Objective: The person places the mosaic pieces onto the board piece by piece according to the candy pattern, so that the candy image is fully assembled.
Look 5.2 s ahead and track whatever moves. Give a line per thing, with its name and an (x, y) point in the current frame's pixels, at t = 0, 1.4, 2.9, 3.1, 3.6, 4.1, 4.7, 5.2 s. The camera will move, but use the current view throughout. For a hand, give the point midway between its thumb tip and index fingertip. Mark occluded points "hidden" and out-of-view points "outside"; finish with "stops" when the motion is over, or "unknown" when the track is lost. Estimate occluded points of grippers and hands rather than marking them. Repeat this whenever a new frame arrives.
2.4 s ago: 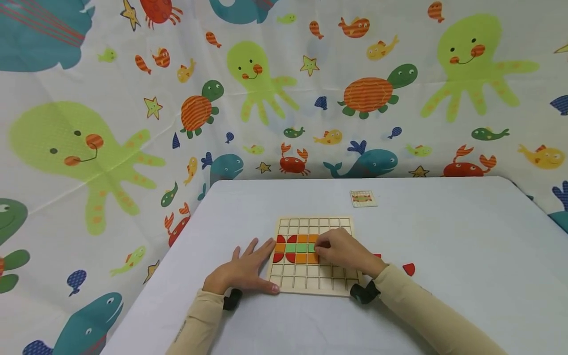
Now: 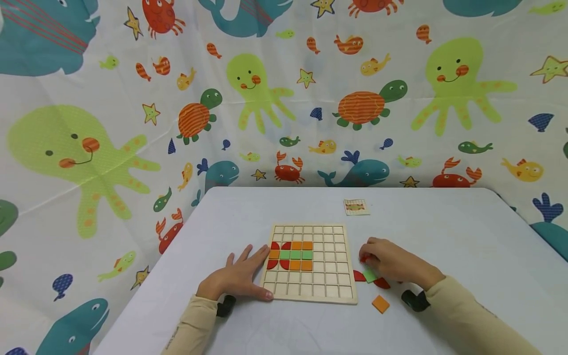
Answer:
red quarter-circle tile: (368, 261) (321, 243) (315, 243) stops
right hand: (358, 265) (317, 243) (310, 246) (310, 244) (347, 235) (377, 256) (391, 272) (365, 274)

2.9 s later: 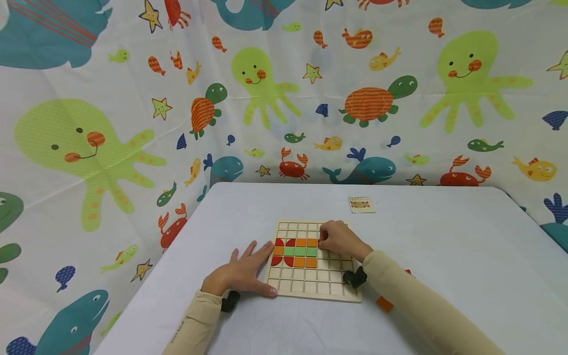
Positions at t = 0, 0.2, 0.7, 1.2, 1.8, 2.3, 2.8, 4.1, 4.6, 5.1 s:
green square tile: (376, 274) (376, 274) (376, 274) (376, 274) (376, 274) (375, 273) (375, 267) (324, 252) stops
right hand: (316, 245) (316, 243) (354, 235) (384, 256) (399, 272) (372, 274) (369, 269) (320, 249) stops

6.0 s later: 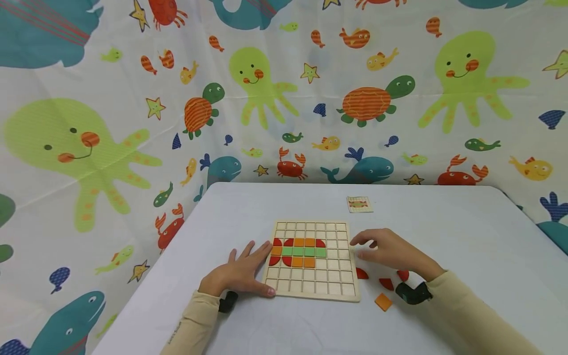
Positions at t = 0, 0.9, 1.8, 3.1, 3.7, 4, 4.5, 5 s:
red quarter-circle tile: (403, 275) (405, 276) (373, 261) (322, 262) stops
right hand: (348, 252) (400, 279) (368, 262) (318, 261) (316, 262) (315, 263) (327, 262) (349, 268)

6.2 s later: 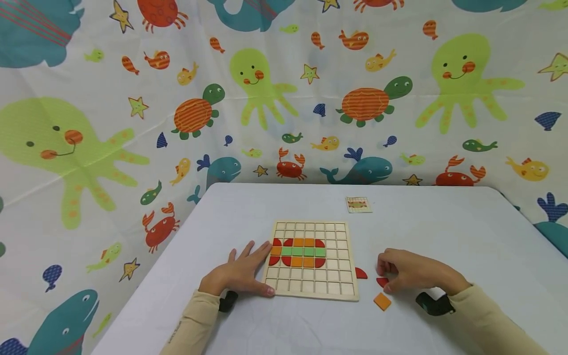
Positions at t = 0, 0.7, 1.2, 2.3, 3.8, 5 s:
red quarter-circle tile: (383, 282) (376, 261) (352, 241) (332, 243) stops
right hand: (379, 285) (370, 263) (346, 241) (327, 240) (336, 239) (374, 304)

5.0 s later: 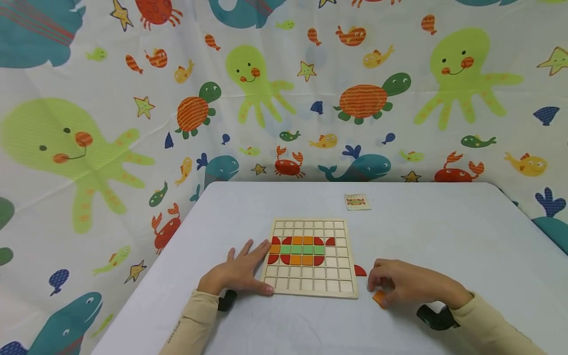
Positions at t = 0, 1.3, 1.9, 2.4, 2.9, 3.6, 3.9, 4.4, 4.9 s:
orange square tile: (380, 298) (350, 259) (340, 250) (331, 250) stops
red quarter-circle tile: (359, 271) (359, 271) (359, 271) (359, 271) (359, 271) (359, 271) (360, 268) (359, 265) (361, 256)
right hand: (372, 302) (345, 258) (334, 248) (327, 248) (325, 250) (342, 254) (352, 268) (355, 270) (355, 264)

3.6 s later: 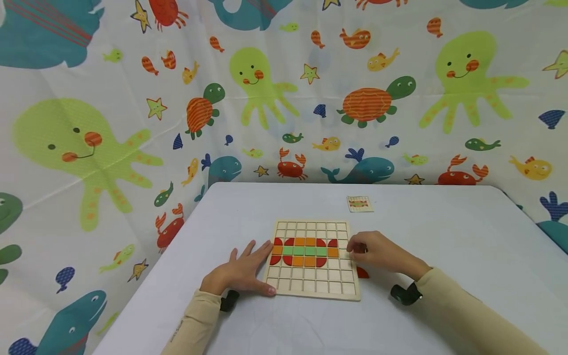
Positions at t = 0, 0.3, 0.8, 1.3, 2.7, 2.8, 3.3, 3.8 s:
red quarter-circle tile: (362, 273) (361, 272) (361, 270) (362, 260) (359, 273) (358, 271) (349, 262) hidden
right hand: (343, 258) (353, 272) (356, 275) (356, 268) (354, 275) (354, 273) (344, 262) unknown

